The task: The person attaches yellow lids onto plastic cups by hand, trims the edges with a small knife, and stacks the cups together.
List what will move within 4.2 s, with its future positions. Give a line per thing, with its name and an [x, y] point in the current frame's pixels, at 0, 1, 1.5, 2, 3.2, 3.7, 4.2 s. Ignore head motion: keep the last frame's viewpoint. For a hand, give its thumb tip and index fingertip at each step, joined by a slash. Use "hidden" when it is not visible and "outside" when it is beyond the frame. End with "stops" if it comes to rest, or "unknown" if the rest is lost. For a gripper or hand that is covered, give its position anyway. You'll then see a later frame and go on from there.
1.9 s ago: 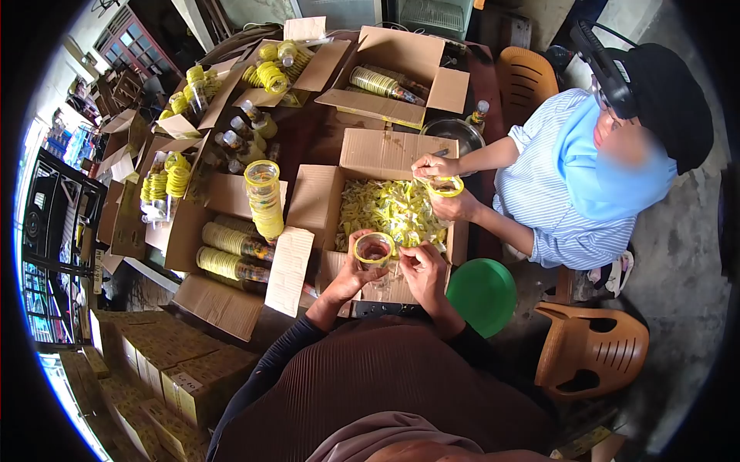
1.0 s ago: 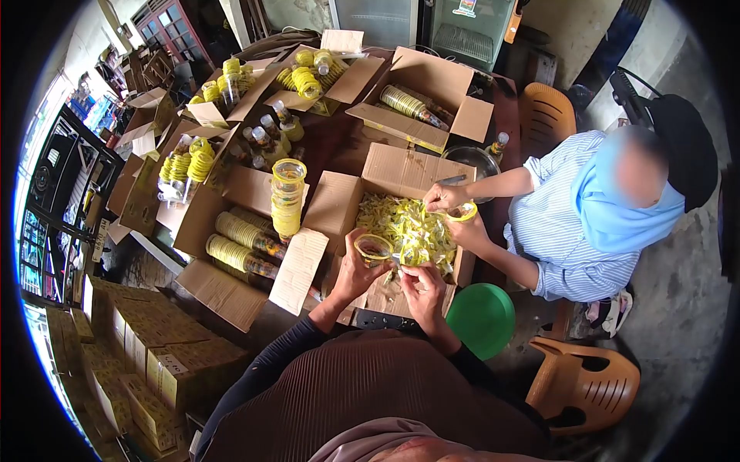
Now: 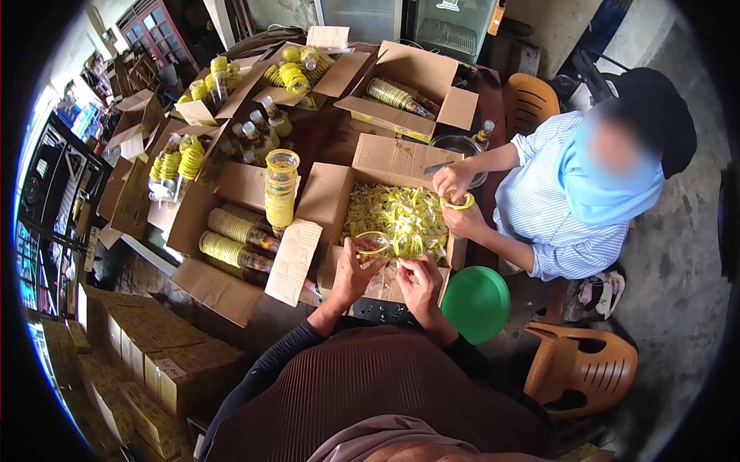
small knife blade: [394, 259] [390, 259] [381, 257] hidden [383, 254] [378, 258] hidden
left hand: [385, 258]/[362, 241] [379, 260]/[373, 256] [374, 255]/[373, 251] [369, 251]/[369, 244] [370, 254]/[367, 245] [371, 255]/[368, 249] [374, 259]/[370, 259]
right hand: [400, 264]/[404, 257] [397, 264]/[401, 259] [387, 262]/[387, 255] [383, 259]/[381, 251] [391, 258]/[394, 253] [384, 266]/[384, 262] [382, 272]/[381, 265]

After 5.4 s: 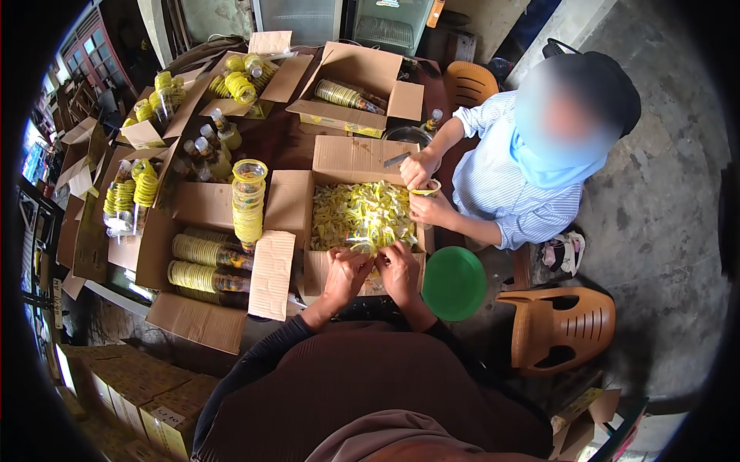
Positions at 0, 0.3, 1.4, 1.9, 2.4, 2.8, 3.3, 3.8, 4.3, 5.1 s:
small knife blade: hidden hidden [375, 246] [375, 250] [370, 253] [368, 259] [367, 267] stops
left hand: [372, 259]/[366, 262] [370, 255]/[368, 249] [362, 261]/[364, 255] [358, 261]/[363, 251] [348, 262]/[352, 253] [349, 261]/[351, 252] [351, 264]/[346, 257] [351, 272]/[350, 265] [344, 270]/[345, 263] [347, 265]/[350, 259]
right hand: [378, 255]/[381, 250] [382, 256]/[383, 251] [380, 251]/[382, 244] [381, 252]/[384, 247] [376, 258]/[378, 252] [378, 258]/[380, 254] [377, 268]/[375, 261] [377, 276]/[374, 270] [377, 279]/[372, 268] [371, 270]/[370, 264]

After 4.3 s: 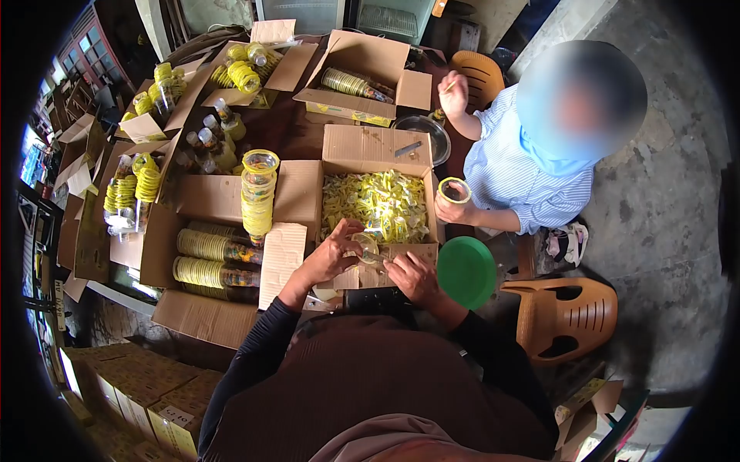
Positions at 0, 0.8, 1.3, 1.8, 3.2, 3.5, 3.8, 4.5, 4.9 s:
small knife blade: [380, 261] [381, 257] [382, 247] [382, 240] [375, 248] [377, 252] [379, 253] [389, 252] [392, 244]
right hand: [393, 271]/[389, 260] [387, 261]/[386, 255] [385, 246]/[389, 245] [387, 248]/[391, 244] [384, 259]/[383, 253] [389, 262]/[389, 256] [388, 262]/[390, 260] [395, 255]/[399, 251] [399, 247]/[403, 245]

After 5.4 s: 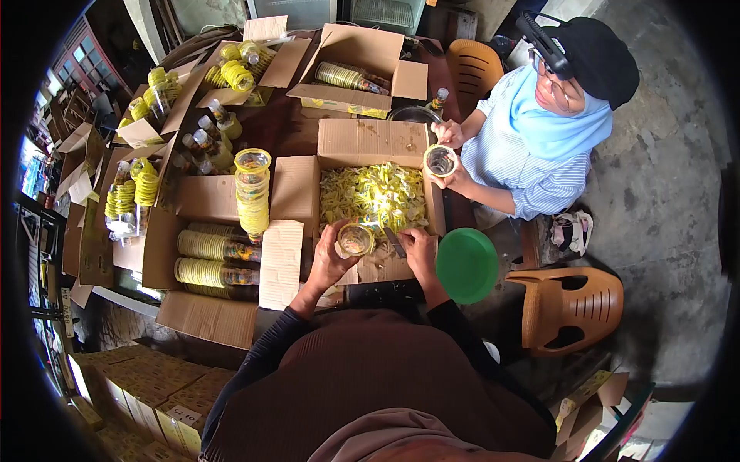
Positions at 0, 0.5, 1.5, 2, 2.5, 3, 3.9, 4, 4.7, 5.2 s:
clear plastic cup with yellow rim: [354, 241] [361, 246] [357, 252] [350, 259] [352, 278] [328, 245] [315, 237] [297, 226] [217, 133] [249, 144]
left hand: [360, 252]/[347, 218] [363, 254]/[360, 218] [365, 262]/[357, 238] [353, 280]/[358, 249] [346, 300]/[360, 273] [337, 263]/[336, 230] [293, 223]/[302, 208] [277, 215]/[277, 197] [219, 134]/[189, 118] [253, 153]/[235, 126]
right hand: [402, 231]/[404, 228] [368, 240]/[377, 232] [371, 235]/[372, 232] [369, 228]/[366, 212] [344, 256]/[342, 256] [367, 215]/[379, 214] [437, 236]/[438, 226] [450, 246]/[451, 237] [451, 268]/[452, 264] [456, 254]/[460, 247]

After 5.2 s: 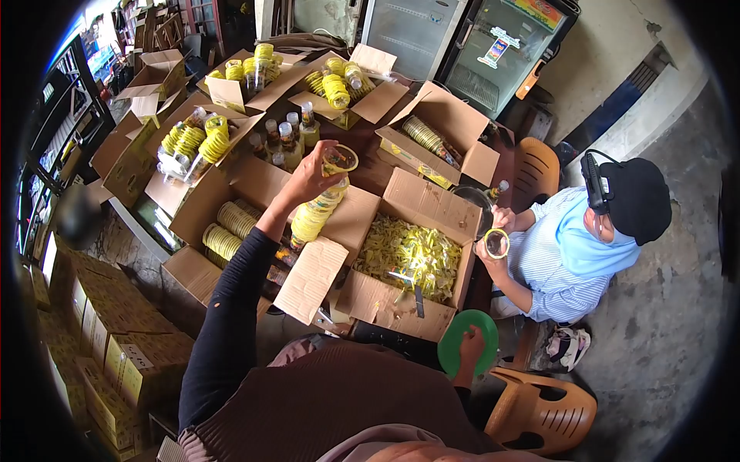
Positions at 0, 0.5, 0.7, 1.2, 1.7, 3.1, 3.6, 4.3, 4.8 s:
clear plastic cup with yellow rim: [338, 162] [335, 182] stops
clear plastic cup with yellow rim: hidden hidden hidden [405, 272] [408, 268] [409, 307] [401, 299] [400, 292] [399, 304]
left hand: [341, 172]/[336, 140] [342, 194]/[332, 159] [343, 198]/[328, 158] [399, 278]/[411, 259] [399, 273]/[407, 252] [402, 324]/[412, 303] [410, 305]/[400, 282] [401, 306]/[390, 264] [401, 324]/[403, 287]
right hand: [464, 331]/[470, 326] [448, 302]/[454, 294] [430, 300]/[435, 295] [423, 305]/[431, 300] [425, 324]/[431, 315] [422, 292]/[423, 290] [451, 253]/[445, 264] [406, 281]/[421, 275] [409, 294]/[413, 291]

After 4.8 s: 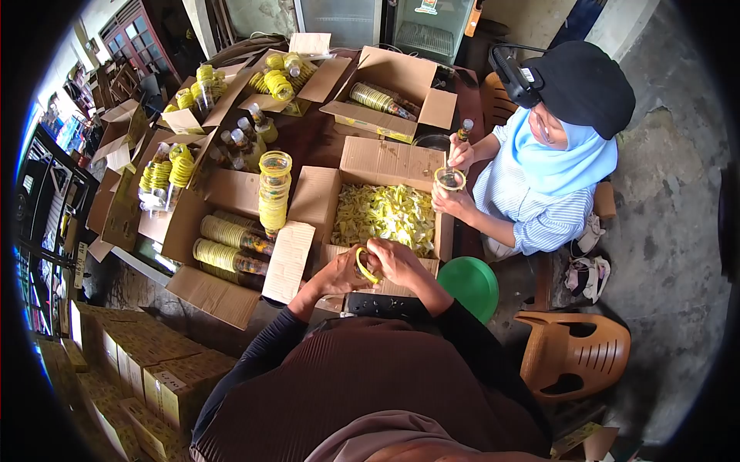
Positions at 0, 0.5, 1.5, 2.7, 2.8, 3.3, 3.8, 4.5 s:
clear plastic cup with yellow rim: [364, 266] [373, 276] [390, 272] [394, 268] [389, 263] [395, 269] [389, 273] [385, 274]
left hand: [372, 285]/[366, 248] [381, 294]/[374, 263] [396, 295]/[397, 265] [401, 281]/[391, 257] [400, 277]/[387, 253] [398, 279]/[388, 251] [400, 295]/[391, 264] [391, 291]/[386, 261]
right hand: [370, 253]/[374, 249] [374, 269]/[384, 260] [392, 253]/[397, 260] [398, 248]/[402, 256] [405, 240]/[407, 249] [393, 265]/[407, 254] [395, 265]/[397, 254] [388, 267]/[394, 258]

